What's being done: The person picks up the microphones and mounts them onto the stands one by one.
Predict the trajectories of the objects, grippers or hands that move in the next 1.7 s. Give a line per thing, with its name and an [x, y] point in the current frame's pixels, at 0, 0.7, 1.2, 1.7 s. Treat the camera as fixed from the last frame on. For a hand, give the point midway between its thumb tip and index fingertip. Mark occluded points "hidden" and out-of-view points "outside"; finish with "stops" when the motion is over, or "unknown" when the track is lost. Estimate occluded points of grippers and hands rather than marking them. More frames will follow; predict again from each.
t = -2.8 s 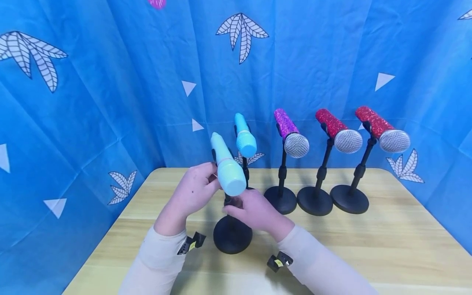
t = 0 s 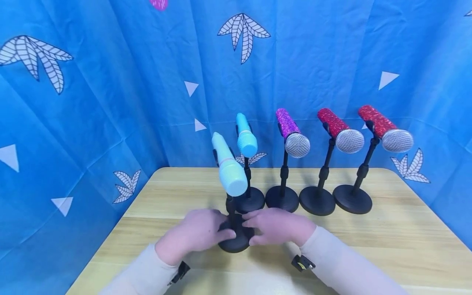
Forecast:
mint green microphone on black stand: [232, 188] [209, 180] [208, 168] [208, 164]
left hand: [225, 233] [214, 235] [214, 215] [216, 216]
right hand: [243, 236] [223, 230] [218, 212] [220, 208]

